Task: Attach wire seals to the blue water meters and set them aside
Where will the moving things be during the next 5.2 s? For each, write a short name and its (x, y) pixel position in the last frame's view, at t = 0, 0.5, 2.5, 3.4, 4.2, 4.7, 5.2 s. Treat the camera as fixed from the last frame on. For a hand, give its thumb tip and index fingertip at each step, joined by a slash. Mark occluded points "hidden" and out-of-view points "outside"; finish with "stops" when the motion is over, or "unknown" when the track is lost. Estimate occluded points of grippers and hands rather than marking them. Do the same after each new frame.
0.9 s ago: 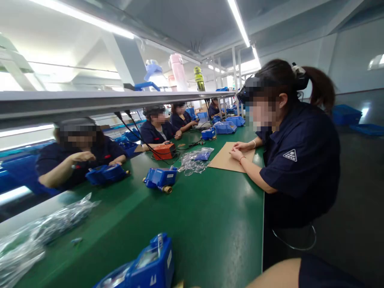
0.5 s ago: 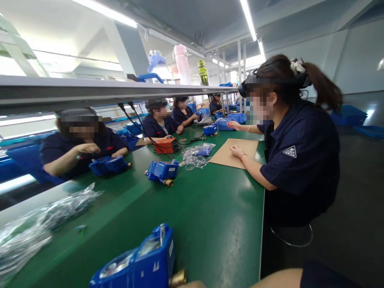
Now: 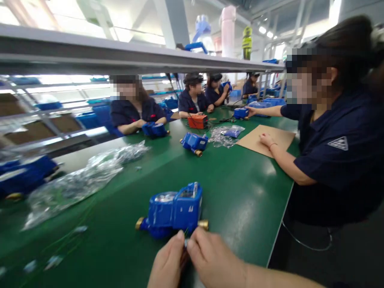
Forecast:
blue water meter: (174, 212) (174, 212) (173, 214) (173, 228) (170, 211) stops
pale blue seal with green wire: (187, 242) (189, 243) hidden (153, 240) stops
pale blue seal with green wire: hidden hidden hidden hidden outside outside (243, 256)
left hand: (187, 234)/(189, 246) (186, 237)/(190, 253) (200, 245)/(172, 227) outside unknown
right hand: (189, 245)/(186, 254) (191, 257)/(190, 260) (203, 186)/(198, 181) (197, 227)/(203, 196) outside unknown

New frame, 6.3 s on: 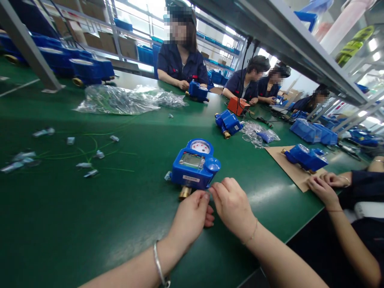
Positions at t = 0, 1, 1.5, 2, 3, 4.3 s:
pale blue seal with green wire: (209, 190) (225, 215) (220, 217) (220, 218) (213, 220) (211, 214)
left hand: (210, 194)/(212, 201) (210, 217)/(210, 219) (212, 223)/(208, 219) (212, 222)/(209, 219) (215, 217)/(212, 207) (213, 211)/(212, 229)
right hand: (213, 190)/(213, 193) (226, 218)/(226, 200) (220, 225)/(225, 211) (221, 225)/(224, 212) (209, 230)/(219, 204) (216, 216)/(210, 231)

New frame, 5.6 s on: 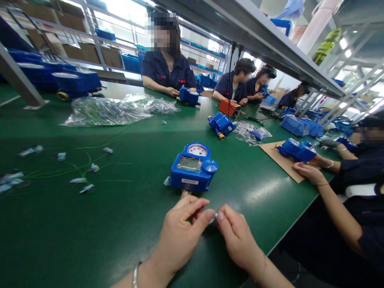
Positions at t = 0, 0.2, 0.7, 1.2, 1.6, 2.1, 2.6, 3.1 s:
pale blue seal with green wire: (215, 215) (213, 221) (211, 218) (212, 216) (210, 214) (209, 211) (208, 209) (207, 208)
left hand: (213, 211)/(211, 213) (213, 211)/(206, 238) (211, 206)/(209, 228) (211, 204)/(209, 225) (209, 201)/(207, 223) (208, 200)/(208, 219) (208, 198)/(209, 215) (207, 197)/(206, 215)
right hand: (218, 216)/(218, 229) (218, 227)/(218, 234) (214, 224)/(210, 227) (213, 221)/(210, 225) (212, 218)/(208, 220) (211, 215)/(208, 218) (211, 214)/(209, 215) (209, 211)/(208, 214)

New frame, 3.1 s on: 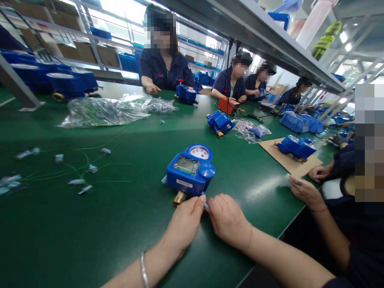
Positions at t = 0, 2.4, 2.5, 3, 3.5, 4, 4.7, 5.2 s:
blue water meter: (190, 172) (190, 172) (190, 172) (185, 176) (139, 228) (146, 233) hidden hidden
pale blue seal with green wire: (206, 206) (200, 199) (199, 199) (194, 203) (211, 220) (215, 226) hidden hidden
left hand: (206, 196)/(206, 213) (203, 195)/(201, 212) (201, 194)/(198, 213) (166, 166)/(178, 163) (143, 175)/(145, 197) (145, 181)/(150, 191) outside unknown
right hand: (209, 210)/(207, 213) (202, 203)/(201, 211) (201, 202)/(201, 210) (201, 189)/(207, 167) (201, 177)/(188, 179) (205, 182)/(193, 177) unknown

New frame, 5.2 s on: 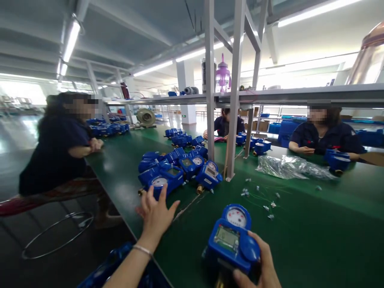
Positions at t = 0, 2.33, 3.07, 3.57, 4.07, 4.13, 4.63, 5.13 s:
blue water meter: (233, 242) (218, 189) (221, 188) (220, 192) (219, 195) (220, 196) (220, 200) (218, 195)
blue water meter: (209, 175) (211, 168) hidden hidden hidden (181, 167) (187, 160) (189, 156)
left hand: (179, 201)/(170, 187) (213, 175)/(209, 166) unknown
right hand: (234, 261)/(244, 230) (217, 204)/(231, 191) (216, 207)/(232, 189) unknown

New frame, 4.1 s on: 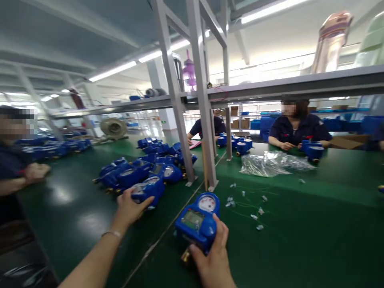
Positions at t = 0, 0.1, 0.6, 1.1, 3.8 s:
blue water meter: hidden (150, 190) (160, 178) (158, 175) hidden
right hand: (199, 242)/(214, 215) (200, 243)/(215, 218) (197, 244)/(216, 221) (196, 242)/(212, 216) outside

